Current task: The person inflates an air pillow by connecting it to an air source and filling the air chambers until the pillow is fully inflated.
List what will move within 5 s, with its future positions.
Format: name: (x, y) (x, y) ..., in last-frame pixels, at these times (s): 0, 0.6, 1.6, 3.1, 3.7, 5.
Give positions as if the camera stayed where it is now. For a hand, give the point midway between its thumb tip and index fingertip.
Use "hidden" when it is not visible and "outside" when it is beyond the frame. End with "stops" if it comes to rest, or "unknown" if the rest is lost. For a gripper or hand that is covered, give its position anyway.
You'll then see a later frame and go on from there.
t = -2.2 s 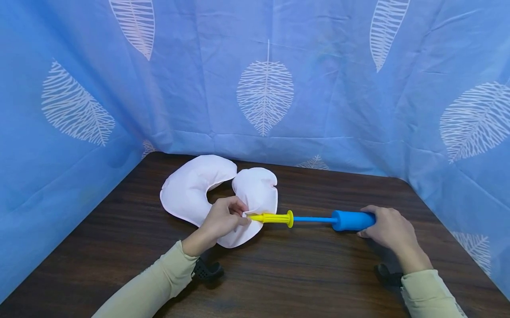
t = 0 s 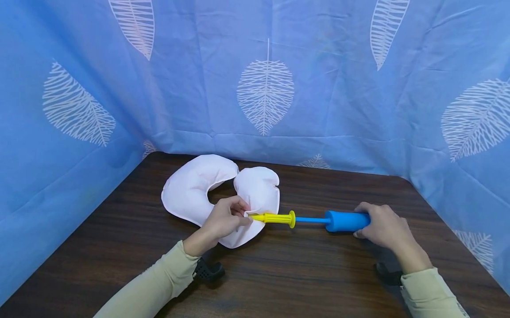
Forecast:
blue and yellow hand pump: (333, 221) (305, 222) (342, 221) (320, 219) (340, 220) (318, 219)
right hand: (361, 222) (329, 225) (376, 222) (350, 219) (373, 219) (346, 220)

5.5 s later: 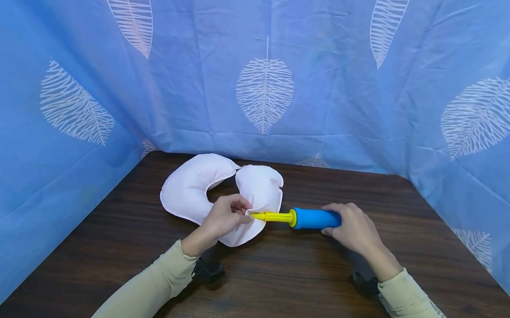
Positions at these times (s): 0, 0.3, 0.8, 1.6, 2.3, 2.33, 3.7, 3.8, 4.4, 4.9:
blue and yellow hand pump: (304, 218) (307, 218) (334, 217) (303, 219) (321, 218) (324, 217) (306, 220) (306, 220) (331, 218) (321, 218)
right hand: (328, 220) (337, 220) (366, 217) (327, 221) (352, 218) (354, 218) (331, 222) (333, 222) (364, 218) (351, 219)

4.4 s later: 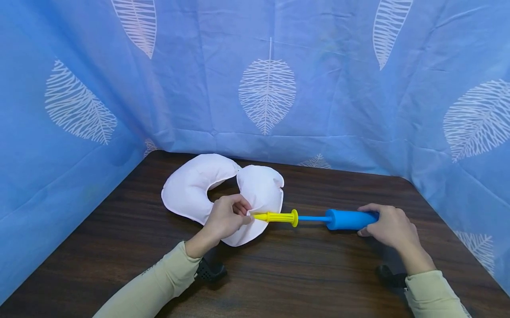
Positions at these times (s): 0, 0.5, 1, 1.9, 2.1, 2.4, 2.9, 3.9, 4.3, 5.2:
blue and yellow hand pump: (333, 219) (323, 219) (307, 219) (341, 219) (339, 219) (316, 218) (307, 219) (320, 219) (307, 220) (337, 219)
right hand: (366, 219) (353, 220) (330, 222) (375, 219) (370, 219) (345, 219) (336, 221) (349, 221) (331, 222) (370, 219)

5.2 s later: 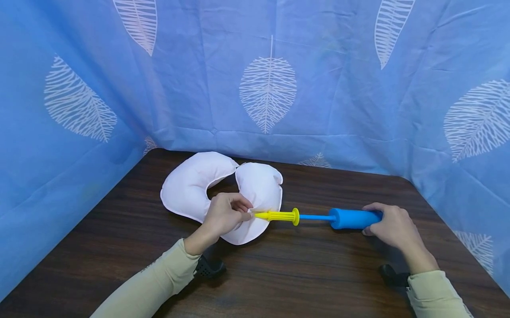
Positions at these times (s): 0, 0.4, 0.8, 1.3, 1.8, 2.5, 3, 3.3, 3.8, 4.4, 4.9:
blue and yellow hand pump: (337, 218) (309, 217) (305, 218) (317, 217) (332, 218) (305, 219) (305, 218) (309, 217) (330, 216) (306, 218) (308, 217)
right hand: (370, 219) (339, 220) (329, 221) (348, 219) (365, 219) (332, 221) (331, 221) (339, 220) (363, 218) (331, 221) (338, 220)

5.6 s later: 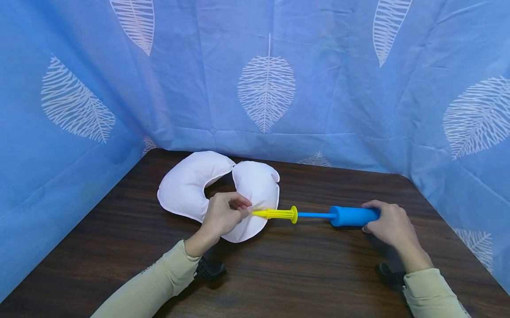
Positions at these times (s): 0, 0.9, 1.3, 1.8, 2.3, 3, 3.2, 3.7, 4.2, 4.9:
blue and yellow hand pump: (337, 216) (307, 216) (332, 215) (324, 215) (307, 216) (340, 217) (339, 218) (306, 216) (319, 216) (333, 216)
right hand: (371, 216) (331, 218) (363, 216) (354, 217) (336, 218) (381, 215) (379, 215) (336, 219) (357, 216) (372, 215)

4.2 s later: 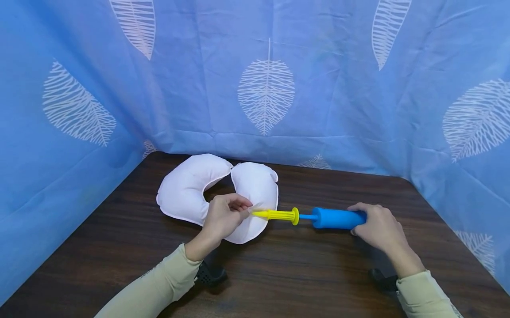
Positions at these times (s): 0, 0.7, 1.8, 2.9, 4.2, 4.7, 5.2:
blue and yellow hand pump: (320, 218) (334, 218) (339, 218) (308, 219) (338, 218) (337, 217) (308, 218)
right hand: (358, 219) (372, 217) (378, 217) (340, 220) (376, 218) (373, 217) (336, 220)

